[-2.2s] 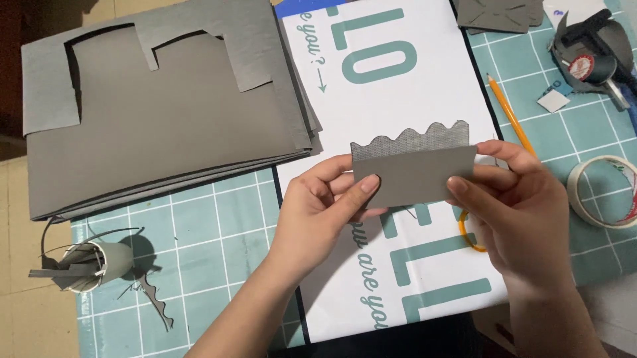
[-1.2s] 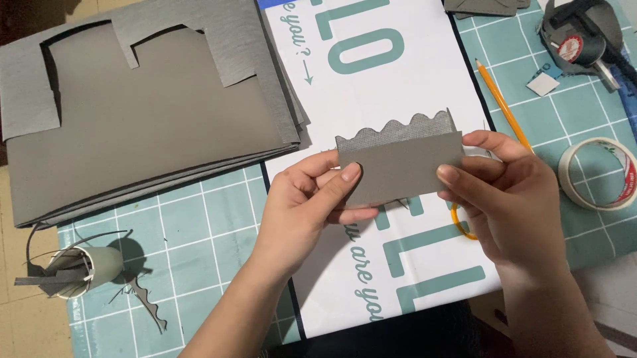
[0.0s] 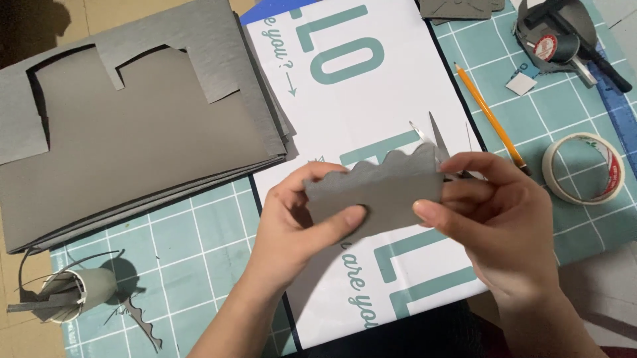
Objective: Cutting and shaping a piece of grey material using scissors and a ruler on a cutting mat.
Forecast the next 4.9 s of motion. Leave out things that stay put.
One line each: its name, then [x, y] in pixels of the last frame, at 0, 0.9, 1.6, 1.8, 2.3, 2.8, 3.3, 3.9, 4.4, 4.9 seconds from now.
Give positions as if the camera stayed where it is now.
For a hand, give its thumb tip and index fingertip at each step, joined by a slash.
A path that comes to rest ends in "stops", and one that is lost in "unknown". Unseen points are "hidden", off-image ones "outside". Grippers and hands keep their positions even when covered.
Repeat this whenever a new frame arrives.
grey scalloped piece of material: [375, 194] [403, 229] [360, 218] [342, 208] [320, 199] [318, 204] [308, 199] [320, 193] stops
orange-handled scissors: [445, 159] [445, 159] [445, 159] [445, 159] [445, 159] [458, 171] [423, 235] [382, 238] [381, 233] [380, 231]
left hand: [361, 212]/[351, 181] [383, 245]/[402, 235] [384, 234]/[388, 228] [364, 203]/[362, 197] [344, 195]/[346, 185] [338, 197]/[346, 179] [328, 195]/[323, 208] [343, 186]/[335, 193] [346, 188]/[334, 216] [346, 191]/[330, 176]
right hand: [422, 209]/[441, 172] [444, 221]/[448, 212] [409, 217]/[417, 204] [389, 211]/[392, 196] [462, 225]/[488, 187] [464, 211]/[493, 181] [421, 269]/[420, 223] [388, 283]/[374, 249] [389, 278]/[378, 249] [387, 280]/[378, 254]

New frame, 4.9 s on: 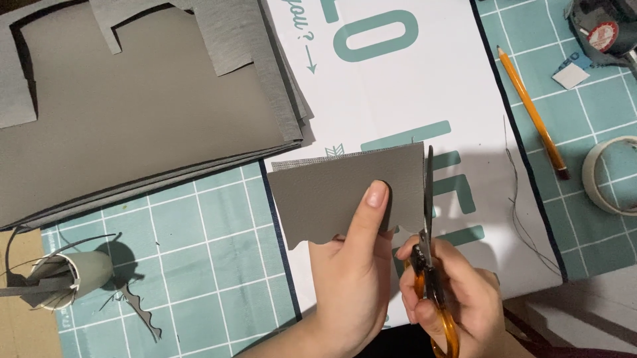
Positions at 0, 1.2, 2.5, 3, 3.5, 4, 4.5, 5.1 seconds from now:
grey scalloped piece of material: [349, 195] [345, 189] [357, 194] [354, 193] [390, 270] outside [409, 222] [411, 233]
orange-handled scissors: [426, 249] [424, 247] [432, 244] [496, 182] [495, 135] stops
left hand: [377, 192]/[358, 172] [372, 187]/[352, 176] [384, 191]/[368, 183] [377, 192]/[351, 154] [405, 250]/[435, 226] [470, 302]/[500, 319] [375, 250]/[371, 192] [390, 255]/[389, 205]
right hand: [421, 299]/[401, 260] [409, 282]/[400, 259] [409, 283]/[401, 255] [457, 224]/[473, 196] [506, 172]/[529, 140] [478, 294]/[493, 304] [475, 222]/[473, 226] [475, 245]/[480, 237]

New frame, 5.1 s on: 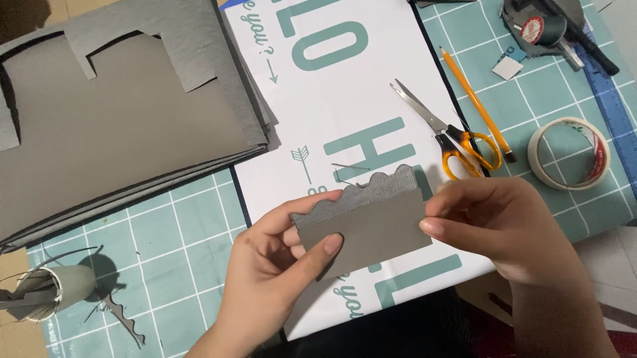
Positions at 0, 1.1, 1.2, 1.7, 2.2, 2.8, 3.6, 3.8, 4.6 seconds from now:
grey scalloped piece of material: [363, 221] [367, 205] [366, 204] [368, 205] [363, 202] [351, 207] [343, 214] stops
left hand: [339, 240]/[339, 196] [329, 213]/[283, 244] [332, 212]/[284, 244] [332, 213]/[289, 240] [325, 264]/[360, 213] [313, 212]/[325, 180] [313, 210]/[336, 174] [306, 204]/[325, 170] [324, 185]/[352, 183]
right hand: [426, 228]/[429, 220] [427, 190]/[424, 213] [414, 189]/[412, 202] [414, 189]/[412, 199] [409, 194]/[411, 215] [393, 206]/[386, 211] [379, 220]/[387, 206] [429, 174]/[434, 177] [371, 229]/[392, 240]

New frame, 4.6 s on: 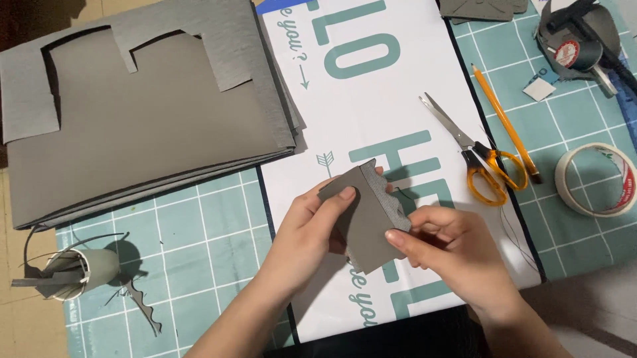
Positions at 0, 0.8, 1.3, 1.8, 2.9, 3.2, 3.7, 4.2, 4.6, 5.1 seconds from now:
grey scalloped piece of material: [366, 216] [327, 222] [327, 219] [335, 222] [343, 217] [344, 216] [344, 216] [332, 224] [340, 226] [335, 222]
translucent blue ruler: [628, 107] [628, 107] outside hidden [323, 188] [328, 182] [323, 179] [307, 216] [316, 221] [316, 222]
left hand: [352, 189]/[378, 189] [306, 211]/[308, 197] [306, 207]/[304, 189] [314, 208]/[319, 194] [345, 206]/[333, 184] [347, 206]/[335, 181] [343, 206]/[331, 184] [327, 228]/[297, 181] [337, 225]/[317, 183] [341, 229]/[332, 194]
right hand: [391, 236]/[411, 249] [545, 148]/[538, 145] outside unknown

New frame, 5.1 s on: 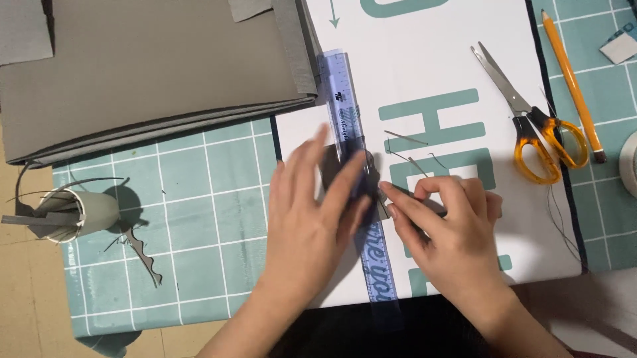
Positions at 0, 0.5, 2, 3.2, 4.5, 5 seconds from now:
grey scalloped piece of material: [356, 189] [356, 185] [376, 168] [383, 163] stops
translucent blue ruler: [356, 174] [358, 176] [381, 173] [402, 153] [403, 148] [403, 148]
left hand: [365, 196]/[359, 154] [349, 212]/[330, 152] [398, 203]/[388, 133] [415, 197]/[403, 117] stops
right hand: [397, 207]/[384, 189] [346, 258]/[383, 183] [400, 222]/[402, 194] [437, 173]/[436, 160] [427, 183]/[427, 170] [424, 186]/[425, 175]

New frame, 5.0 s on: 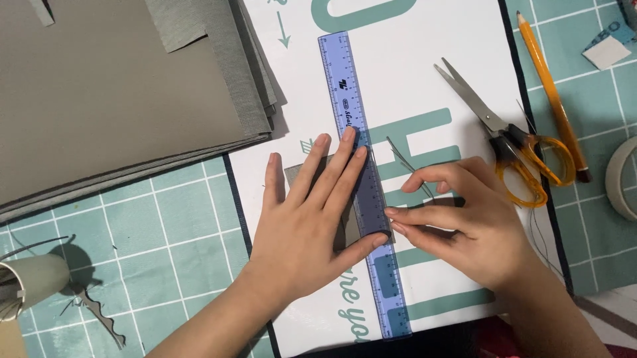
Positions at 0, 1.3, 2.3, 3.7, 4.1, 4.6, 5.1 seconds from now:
grey scalloped piece of material: [342, 201] [341, 204] [341, 206] [342, 211] [319, 210] [303, 212] [304, 214]
translucent blue ruler: [365, 185] [365, 199] [368, 198] [349, 161] [324, 157] [311, 153] [314, 156]
left hand: [388, 237]/[362, 149] [387, 241]/[356, 153] [357, 208]/[346, 182] [337, 192]/[341, 164] [313, 195]/[316, 159] [291, 199]/[319, 170] [293, 202]/[320, 176]
right hand: [393, 222]/[391, 214] [373, 216]/[403, 212] [372, 214]/[406, 215] [415, 200]/[414, 172] [358, 254]/[371, 220] [356, 271]/[337, 277] [356, 273]/[339, 278]

